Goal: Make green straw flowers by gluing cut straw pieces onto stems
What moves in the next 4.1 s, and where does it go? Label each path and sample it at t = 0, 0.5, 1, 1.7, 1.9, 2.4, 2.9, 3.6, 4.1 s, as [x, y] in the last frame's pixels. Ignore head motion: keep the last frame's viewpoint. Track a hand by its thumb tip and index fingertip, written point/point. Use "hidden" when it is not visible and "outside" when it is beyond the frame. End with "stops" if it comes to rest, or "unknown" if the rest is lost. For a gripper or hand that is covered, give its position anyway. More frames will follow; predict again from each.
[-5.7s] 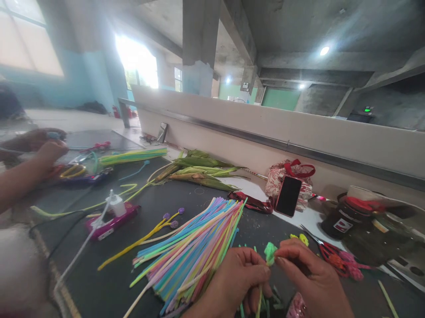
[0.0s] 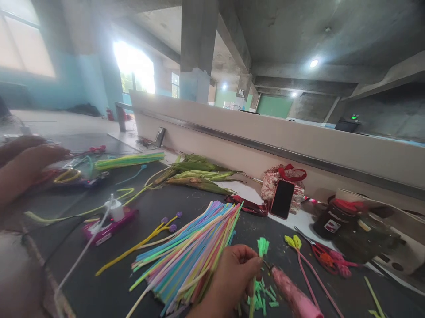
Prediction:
green straw flower on stem: [259, 267] [249, 275] [251, 278] [254, 275] [255, 275] [260, 272] [262, 270] stops
short green straw piece: hidden hidden hidden hidden [274, 271] [277, 263] [270, 259] [268, 256] [267, 255]
left hand: [261, 263]/[260, 267] [255, 248]/[252, 259] [259, 251]/[257, 264] [259, 253]/[258, 266] [264, 258]/[260, 271] [268, 260]/[264, 273] [267, 268]/[265, 272] [267, 269]/[265, 276] [268, 270]/[265, 279]

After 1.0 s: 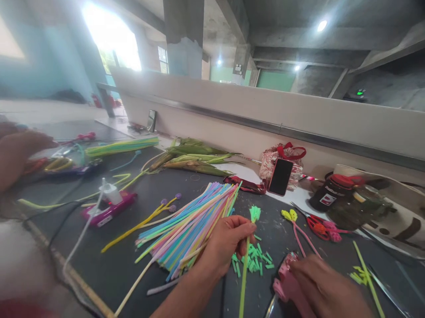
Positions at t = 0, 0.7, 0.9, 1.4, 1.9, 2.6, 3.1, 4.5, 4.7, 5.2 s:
green straw flower on stem: [248, 247] [250, 245] [251, 245] [256, 242] [258, 240] [258, 240] [258, 239] [254, 238] [259, 237] [264, 237]
short green straw piece: hidden hidden [269, 240] [272, 234] [266, 230] [264, 228] [263, 228] hidden hidden hidden
left hand: [255, 225]/[253, 235] [255, 226]/[254, 237] [259, 230]/[256, 241] [264, 231]/[260, 242] [263, 239]/[260, 242] [263, 239]/[261, 246] [263, 240]/[261, 248] [261, 230]/[256, 237] [263, 235]/[257, 242] [262, 241]/[263, 245]
right hand: [294, 284]/[286, 278] [264, 238]/[262, 245] [271, 243]/[266, 244] [274, 232]/[275, 234] [269, 230]/[271, 232] [267, 231]/[267, 233] [267, 233]/[266, 233] [275, 228]/[272, 227] [268, 234]/[265, 222] [267, 235]/[263, 232]

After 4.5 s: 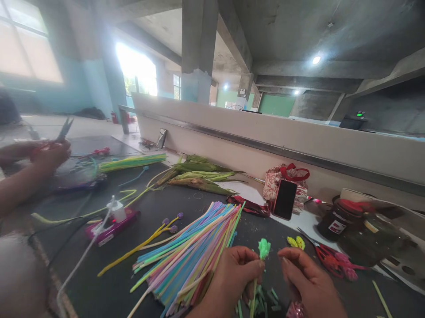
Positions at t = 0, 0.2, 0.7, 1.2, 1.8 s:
green straw flower on stem: [259, 269] [264, 268] [270, 269] stops
left hand: [266, 261]/[260, 269] [269, 267]/[262, 274] [268, 274]/[268, 279] [265, 273]/[266, 276] [265, 275]/[269, 281]
right hand: [281, 258]/[278, 258] [274, 266]/[270, 251] [272, 266]/[269, 263] [271, 266]/[269, 250] [270, 264]/[268, 261]

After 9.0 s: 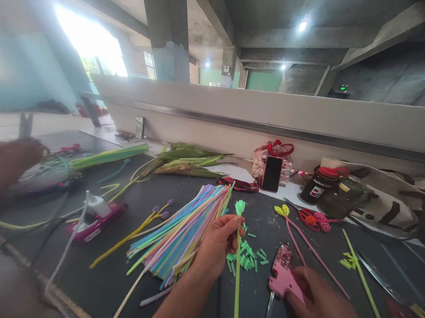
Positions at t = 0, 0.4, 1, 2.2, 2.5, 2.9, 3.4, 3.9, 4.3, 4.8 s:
green straw flower on stem: [238, 246] [239, 246] [242, 241] [249, 238] [248, 237] [248, 236] [248, 234] [254, 232] stops
left hand: [240, 217]/[244, 224] [241, 217]/[245, 224] [245, 222]/[248, 231] [251, 226]/[252, 244] [251, 229]/[252, 247] [252, 231]/[251, 246] [249, 229]/[249, 245] [253, 234]/[251, 243] stops

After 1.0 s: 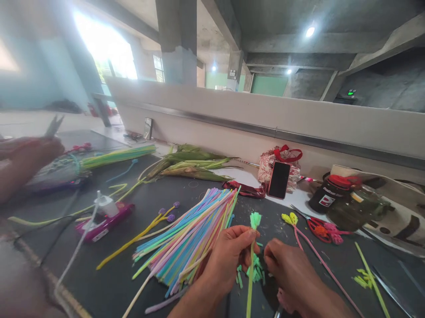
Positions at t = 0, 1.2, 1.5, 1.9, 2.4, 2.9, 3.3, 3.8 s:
green straw flower on stem: [252, 252] [259, 248] [259, 247] [258, 247] [257, 244] [265, 243] stops
left hand: [256, 231]/[258, 240] [262, 236]/[263, 255] [262, 239]/[263, 258] [262, 241]/[261, 257] [259, 239]/[259, 256] [265, 245]/[261, 254] stops
right hand: [271, 255]/[270, 265] [271, 236]/[271, 237] [268, 233]/[269, 234] [269, 233]/[269, 236] [271, 234]/[271, 226] [263, 248]/[261, 245] [262, 245]/[265, 247] [262, 242]/[261, 236]

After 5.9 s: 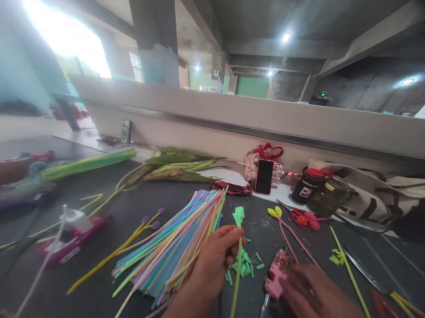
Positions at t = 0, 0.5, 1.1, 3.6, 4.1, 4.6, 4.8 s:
green straw flower on stem: [240, 249] [237, 241] [243, 238] [230, 252] [228, 252] [230, 245] [235, 244]
pink glue gun: [278, 276] [280, 264] [284, 248] [262, 287] stops
short green straw piece: hidden hidden hidden hidden hidden [244, 242] [252, 238]
left hand: [242, 230]/[241, 238] [239, 229]/[238, 237] [245, 232]/[244, 241] [233, 222]/[232, 231] [232, 221]/[230, 229] [233, 222]/[232, 232] [237, 227]/[237, 237]

